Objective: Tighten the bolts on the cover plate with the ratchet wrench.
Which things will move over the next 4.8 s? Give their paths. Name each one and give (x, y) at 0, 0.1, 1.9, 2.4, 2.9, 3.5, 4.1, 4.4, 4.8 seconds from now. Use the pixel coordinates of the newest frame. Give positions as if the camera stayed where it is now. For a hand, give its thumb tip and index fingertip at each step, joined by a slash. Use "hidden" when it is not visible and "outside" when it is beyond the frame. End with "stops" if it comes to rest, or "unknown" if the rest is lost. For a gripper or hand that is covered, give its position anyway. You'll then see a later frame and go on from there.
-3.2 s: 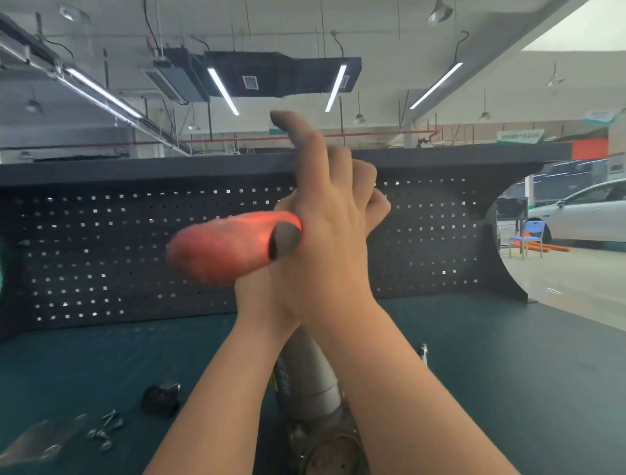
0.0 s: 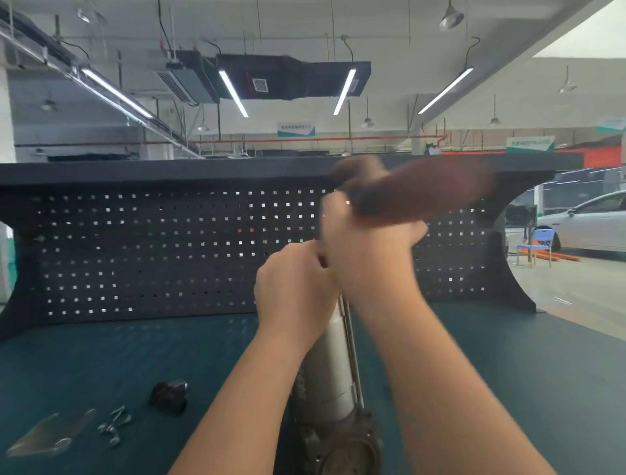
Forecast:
red-handled ratchet wrench: (377, 201) (449, 202) (458, 217) (451, 220) (445, 223) (397, 219) (474, 216) (413, 206) (484, 228)
metal compressor motor with warning label: (328, 377) (328, 377) (349, 376) (353, 389) (350, 385) (342, 392) (345, 391) (357, 398) (352, 380)
left hand: (308, 246)/(319, 273) (353, 237)/(349, 260) (369, 241)/(366, 263) (344, 251)/(333, 280) (344, 233)/(333, 274) (343, 263)/(340, 262) (386, 299)/(373, 294) (351, 288)/(350, 305) (384, 325)/(372, 276)
right hand: (328, 206)/(328, 186) (390, 188)/(394, 174) (396, 206)/(403, 189) unknown

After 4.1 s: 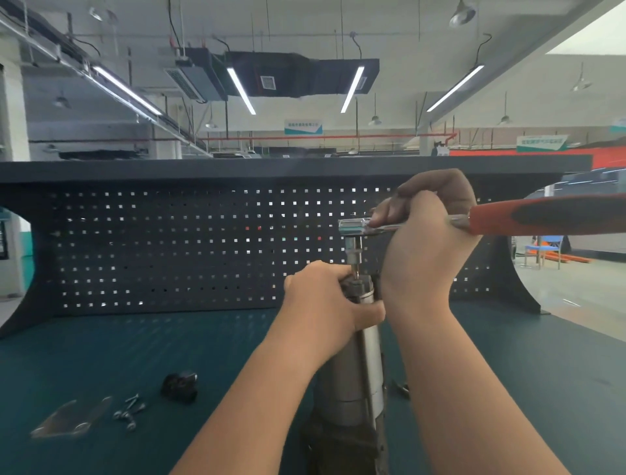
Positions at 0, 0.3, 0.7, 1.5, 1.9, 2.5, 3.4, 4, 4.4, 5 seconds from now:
red-handled ratchet wrench: (473, 220) (416, 210) (483, 231) (501, 230) (514, 228) (483, 234) (329, 212) (322, 226) (343, 220) (283, 222)
metal compressor motor with warning label: (349, 382) (360, 388) (355, 372) (350, 366) (355, 365) (325, 368) (198, 374) (202, 379) (216, 382) (222, 382)
left hand: (389, 297)/(377, 293) (356, 286)/(354, 302) (386, 322)/(376, 275) (349, 283)/(348, 252) (300, 282)/(323, 287) (272, 287)/(272, 313) (133, 219)/(166, 210) (247, 238)/(259, 251) (257, 242)/(258, 264) (243, 252)/(254, 281)
right hand: (403, 206)/(400, 192) (374, 206)/(359, 186) (416, 210)/(417, 199) (416, 211)/(429, 204) (436, 216)/(451, 205) (407, 222)/(423, 205) (276, 213)/(264, 200) (274, 216)/(258, 202) (288, 205)/(290, 199) (247, 201)/(238, 195)

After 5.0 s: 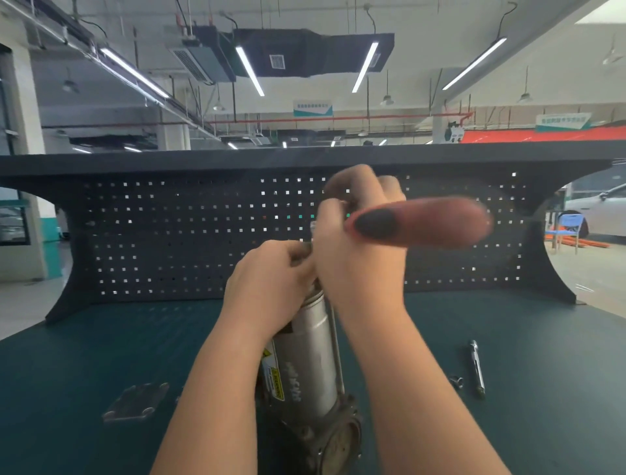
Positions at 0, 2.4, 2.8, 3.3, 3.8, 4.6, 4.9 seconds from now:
red-handled ratchet wrench: (372, 224) (447, 253) (411, 264) (435, 243) (422, 241) (436, 232) (443, 234)
metal compressor motor with warning label: (311, 380) (324, 357) (323, 358) (320, 357) (322, 355) (331, 350) (333, 352)
left hand: (319, 253)/(326, 280) (342, 312)/(335, 267) (349, 304)/(345, 279) (343, 280)/(350, 265) (345, 246)/(339, 263) (344, 246)/(350, 257) (347, 245)/(349, 254)
right hand: (334, 203)/(324, 197) (396, 230)/(399, 220) (372, 222)/(369, 209) (380, 227)/(387, 206) (366, 216)/(360, 202) (376, 216)/(365, 217) (391, 220)/(386, 182)

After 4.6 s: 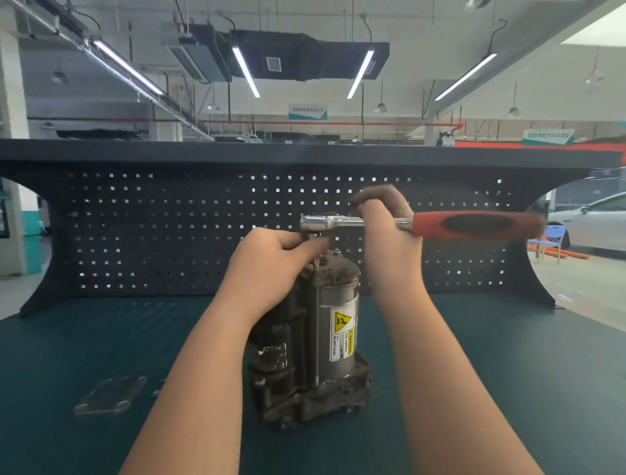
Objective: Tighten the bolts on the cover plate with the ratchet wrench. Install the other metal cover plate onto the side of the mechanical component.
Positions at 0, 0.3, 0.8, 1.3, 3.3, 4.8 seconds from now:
red-handled ratchet wrench: (419, 224) (418, 223) (416, 224) (360, 253) (425, 362) (455, 385)
metal compressor motor with warning label: (311, 338) (314, 340) (319, 340) (312, 362) (341, 355) (328, 357)
left hand: (328, 236)/(334, 247) (331, 235)/(333, 245) (342, 242)/(338, 259) (306, 256)/(313, 275) (395, 304)/(376, 256) (341, 377)/(331, 266)
right hand: (361, 207)/(350, 207) (375, 211)/(371, 172) (359, 205)/(347, 190) (331, 217)/(307, 207) (442, 353)/(424, 350) (309, 399)/(319, 320)

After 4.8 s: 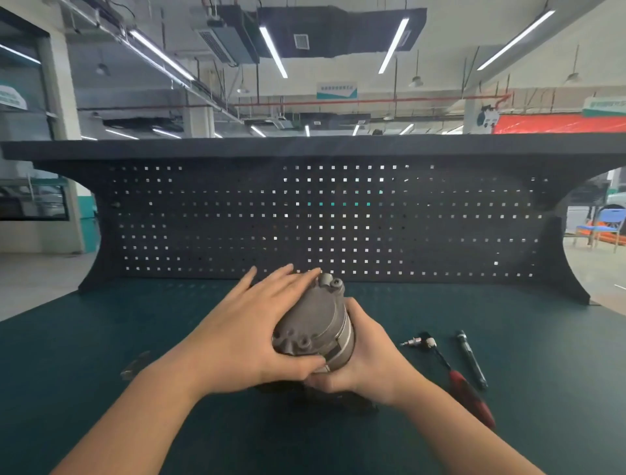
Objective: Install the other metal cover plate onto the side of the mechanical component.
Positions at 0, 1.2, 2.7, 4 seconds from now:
metal compressor motor with warning label: (321, 348) (315, 390) (315, 381) (317, 365)
left hand: (328, 367)/(327, 265) (279, 416)/(276, 360) (242, 327)/(245, 327) (265, 300)/(276, 296)
right hand: (303, 383)/(318, 313) (266, 447)/(304, 379) (362, 298)/(387, 305) (391, 309)/(381, 299)

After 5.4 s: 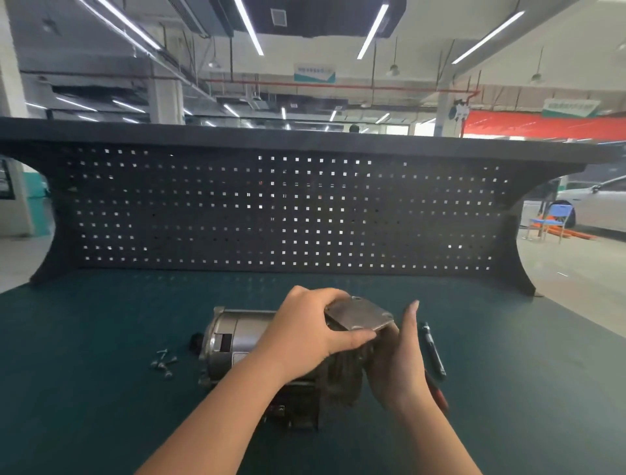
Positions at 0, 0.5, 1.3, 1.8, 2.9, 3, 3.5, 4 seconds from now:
metal compressor motor with warning label: (303, 377) (291, 362) (296, 361) (295, 363) stops
left hand: (375, 334)/(358, 289) (158, 316)/(162, 311) (158, 362)/(168, 359) (170, 362)/(188, 352) (172, 366)/(172, 361) (167, 351)/(169, 350) (170, 340)/(163, 355) (162, 291)/(160, 316)
right hand: (401, 298)/(346, 304) (367, 311)/(351, 294) (371, 311)/(350, 294) (372, 311)/(351, 293) (373, 310)/(351, 294) (372, 310)/(351, 293) (372, 309)/(351, 293) (369, 313)/(352, 295)

